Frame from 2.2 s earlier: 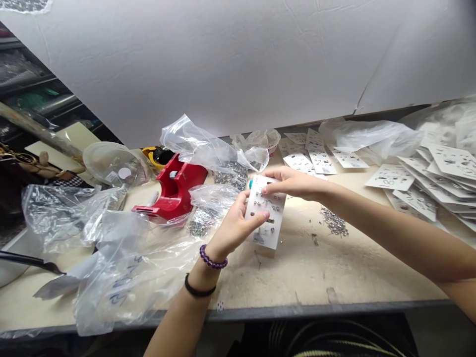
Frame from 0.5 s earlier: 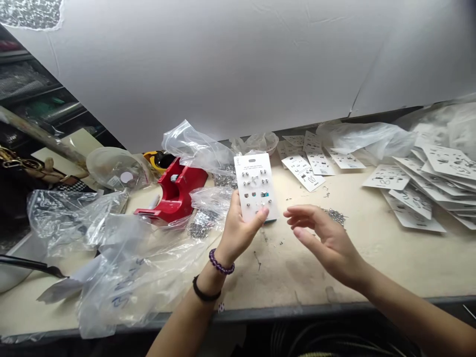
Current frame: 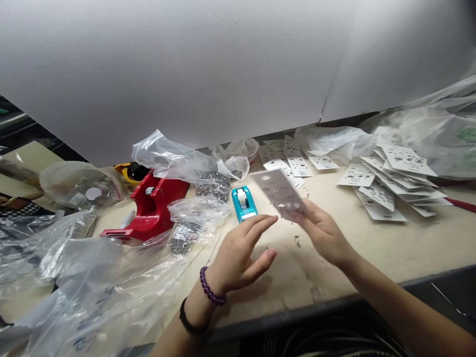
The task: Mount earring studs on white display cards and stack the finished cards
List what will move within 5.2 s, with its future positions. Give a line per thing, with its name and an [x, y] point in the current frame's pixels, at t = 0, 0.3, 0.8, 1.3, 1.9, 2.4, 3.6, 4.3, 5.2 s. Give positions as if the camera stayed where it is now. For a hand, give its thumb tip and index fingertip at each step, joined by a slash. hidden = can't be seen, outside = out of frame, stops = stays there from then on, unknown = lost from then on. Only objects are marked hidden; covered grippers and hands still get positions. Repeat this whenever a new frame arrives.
white earring display card: [281, 194] [399, 156] [413, 158] stops
white earring display card: [299, 166] [299, 166] [301, 164] [302, 150] [234, 194] [208, 188] [202, 186] [205, 187] [209, 187]
left hand: [272, 251]/[279, 220] [267, 243]/[279, 232] [259, 231]/[268, 228] [255, 229]/[264, 222] [216, 210]/[222, 205] [201, 206]/[204, 221] [192, 204]/[198, 217] [195, 203]/[200, 219] [200, 203]/[202, 220]
right hand: [296, 211]/[285, 196] [409, 160]/[415, 145] [313, 174]/[306, 165] [318, 165]/[314, 164] [255, 226]/[256, 217] [252, 231]/[261, 237] [245, 219]/[247, 214] [246, 222]/[247, 224] [250, 228]/[255, 232]

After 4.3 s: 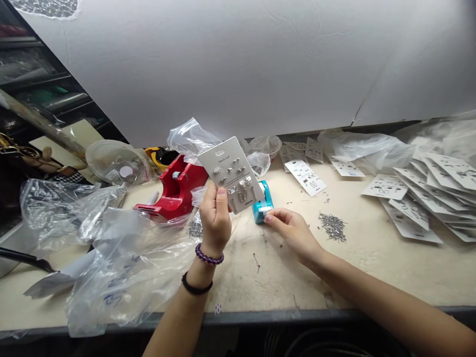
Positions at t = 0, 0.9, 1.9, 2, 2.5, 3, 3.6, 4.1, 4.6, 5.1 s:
white earring display card: [231, 176] [236, 176] [268, 184] [275, 180] [269, 181] [267, 182] [262, 175] [261, 187] [259, 190] [258, 191]
left hand: [223, 189]/[224, 205] [226, 190]/[226, 206] [247, 193]/[266, 196] [253, 196]/[266, 194] [266, 205]/[263, 194] [266, 205]/[263, 194] [262, 201]/[255, 191] [264, 201]/[265, 198] [266, 205]/[266, 202] [270, 207]/[268, 205]
right hand: [265, 215]/[264, 218] [267, 222]/[272, 227] [284, 163]/[289, 143] [290, 160]/[294, 140] [272, 196]/[272, 199] [266, 197]/[270, 200] [262, 191]/[280, 193] [276, 209]/[283, 216] [273, 215]/[282, 223] [274, 217]/[280, 224]

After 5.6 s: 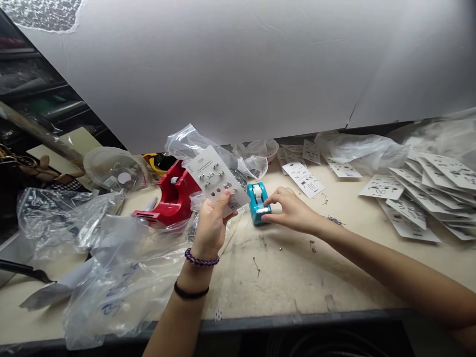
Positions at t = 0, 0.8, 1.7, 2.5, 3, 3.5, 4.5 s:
white earring display card: [217, 181] [219, 183] [219, 183] [224, 183] [250, 191] [282, 222] [280, 224]
left hand: [229, 190]/[228, 186] [232, 191]/[229, 185] [232, 191]/[229, 185] [236, 193]/[234, 187] [258, 204]/[259, 200] [265, 210]/[261, 196] [273, 220]/[274, 220]
right hand: [263, 215]/[264, 207] [261, 199]/[265, 207] [268, 213]/[267, 219] [269, 218]/[273, 224] [276, 212]/[276, 201] [294, 217]/[283, 202] [283, 223]/[282, 225]

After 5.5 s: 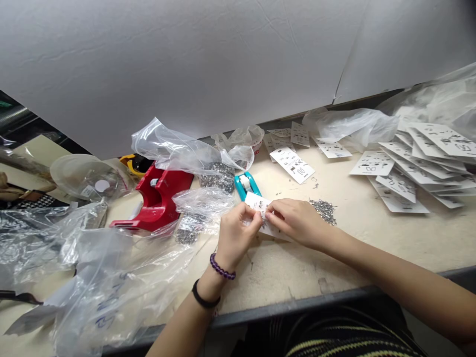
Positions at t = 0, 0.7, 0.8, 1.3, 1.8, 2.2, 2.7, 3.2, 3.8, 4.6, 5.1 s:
white earring display card: [268, 216] [267, 212] [268, 211] [268, 214] [269, 220] [271, 221] [273, 222] [434, 132] [439, 124] stops
white earring display card: [332, 149] [332, 149] [332, 149] [332, 149] [332, 149] [332, 149] [332, 149] [332, 149] [333, 146] [232, 174] [203, 171]
left hand: [260, 213]/[256, 220] [262, 215]/[255, 227] [263, 214]/[254, 228] [256, 207]/[242, 195] [262, 216]/[254, 212] [265, 219]/[259, 214] [270, 222]/[266, 213] [273, 219]/[265, 198] [272, 216]/[282, 218] [237, 192]/[234, 184] [213, 187]/[208, 180]
right hand: [268, 214]/[271, 218] [269, 215]/[277, 218] [269, 215]/[278, 220] [279, 206]/[278, 194] [273, 221]/[272, 211] [267, 222]/[274, 217] [273, 221]/[284, 219] [471, 148]/[464, 141] [352, 154]/[348, 147] [269, 195]/[264, 192] [250, 203]/[254, 199]

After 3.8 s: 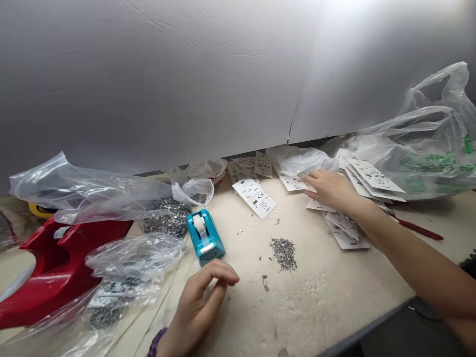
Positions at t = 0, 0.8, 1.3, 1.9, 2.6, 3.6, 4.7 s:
white earring display card: [294, 180] [183, 220] [143, 219] [150, 219] [159, 219] [197, 229] [206, 227]
left hand: [226, 278]/[237, 281] [180, 254]/[181, 239] [147, 250]/[143, 237] [150, 248]/[147, 240] [159, 249]/[157, 236] [177, 253]/[189, 240] [194, 257]/[204, 242]
right hand: [308, 191]/[305, 184] [222, 253]/[218, 247] [203, 258]/[210, 249] [205, 248]/[206, 247] [210, 255]/[214, 261] [204, 263]/[214, 261] [203, 253]/[219, 252]

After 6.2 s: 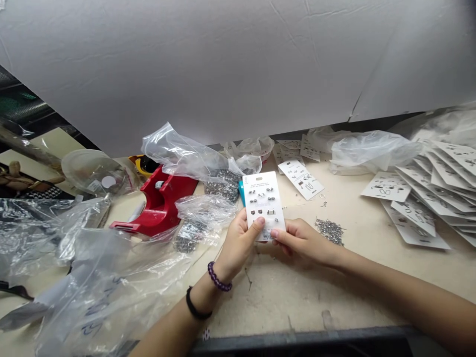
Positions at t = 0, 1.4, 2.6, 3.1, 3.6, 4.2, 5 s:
white earring display card: [263, 206] [261, 208] [263, 206] [238, 195] [214, 187] [217, 187] [221, 188]
left hand: [265, 217]/[264, 208] [272, 224]/[259, 213] [265, 223]/[261, 214] [238, 211]/[235, 197] [213, 201]/[211, 186] [213, 200]/[216, 194] [217, 200]/[218, 187]
right hand: [270, 232]/[284, 251] [270, 238]/[279, 254] [270, 235]/[279, 252] [281, 222]/[278, 235] [258, 216]/[258, 204] [259, 208]/[261, 208] [261, 210]/[262, 215]

